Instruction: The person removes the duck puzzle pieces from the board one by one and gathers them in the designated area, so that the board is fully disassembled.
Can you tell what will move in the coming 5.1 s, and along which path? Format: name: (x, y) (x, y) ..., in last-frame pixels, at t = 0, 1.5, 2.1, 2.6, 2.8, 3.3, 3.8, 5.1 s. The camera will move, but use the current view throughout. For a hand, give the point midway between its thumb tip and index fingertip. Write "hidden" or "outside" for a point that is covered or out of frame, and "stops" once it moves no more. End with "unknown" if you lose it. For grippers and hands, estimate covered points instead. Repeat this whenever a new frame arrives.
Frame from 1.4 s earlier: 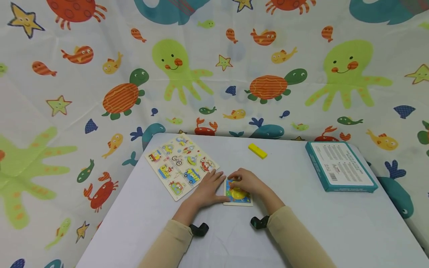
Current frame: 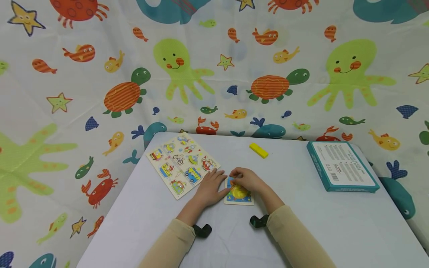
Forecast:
blue corner puzzle piece with orange duck beak: (230, 182) (262, 177) stops
right hand: (227, 180) (261, 173) (262, 175) (261, 173) (256, 173) (237, 179) (233, 182) (232, 182)

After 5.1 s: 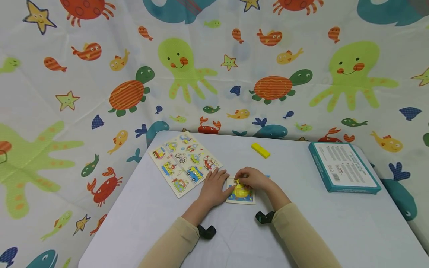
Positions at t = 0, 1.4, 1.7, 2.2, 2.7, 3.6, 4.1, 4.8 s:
puzzle piece with yellow duck head: (239, 182) (246, 176) (259, 174) (279, 177) (282, 179) stops
left hand: (228, 182) (230, 182) (230, 183) (231, 190) unknown
right hand: (234, 181) (243, 172) (257, 170) (276, 172) (279, 174) (277, 174) (263, 174) (242, 182)

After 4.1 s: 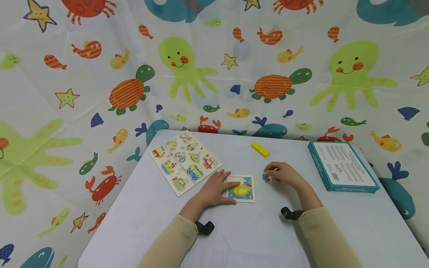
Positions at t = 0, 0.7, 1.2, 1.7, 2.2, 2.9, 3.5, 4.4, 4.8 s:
blue corner puzzle piece with pink and green marks: (247, 182) (247, 182) (248, 183) (248, 183) (247, 182) (247, 180) (262, 174) (292, 177) (295, 179)
right hand: (262, 173) (242, 180) (242, 182) (242, 181) (242, 179) (244, 177) (259, 169) (292, 172) (293, 175)

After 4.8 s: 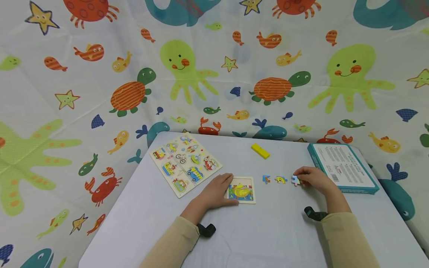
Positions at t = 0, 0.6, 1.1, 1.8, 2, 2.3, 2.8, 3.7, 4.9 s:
blue and yellow puzzle piece with duck chest: (233, 190) (233, 190) (233, 190) (233, 190) (233, 190) (233, 190) (232, 190) (234, 189) (251, 183)
right hand: (293, 176) (291, 176) (280, 170) (240, 179) (233, 182) (231, 184) (231, 187) (231, 186) (249, 180)

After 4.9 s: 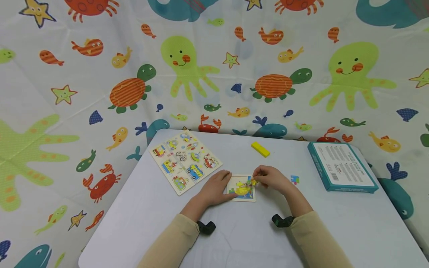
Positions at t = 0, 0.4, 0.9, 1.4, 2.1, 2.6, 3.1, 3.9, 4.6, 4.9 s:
blue and yellow puzzle piece with duck chest: (251, 182) (262, 183) (268, 188) stops
right hand: (250, 178) (261, 179) (266, 184) (267, 185) (256, 180) (238, 181) stops

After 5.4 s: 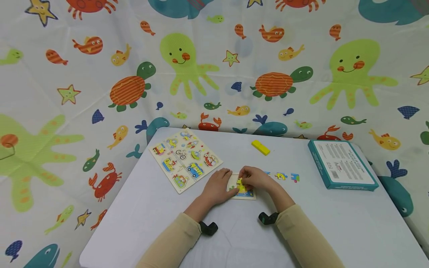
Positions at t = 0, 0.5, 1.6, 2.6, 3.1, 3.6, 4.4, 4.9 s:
yellow puzzle piece with duck body: (241, 183) (242, 182) (279, 180) (284, 187) stops
right hand: (237, 181) (238, 180) (277, 174) (280, 181) (275, 178) (258, 178) (242, 184) (242, 185)

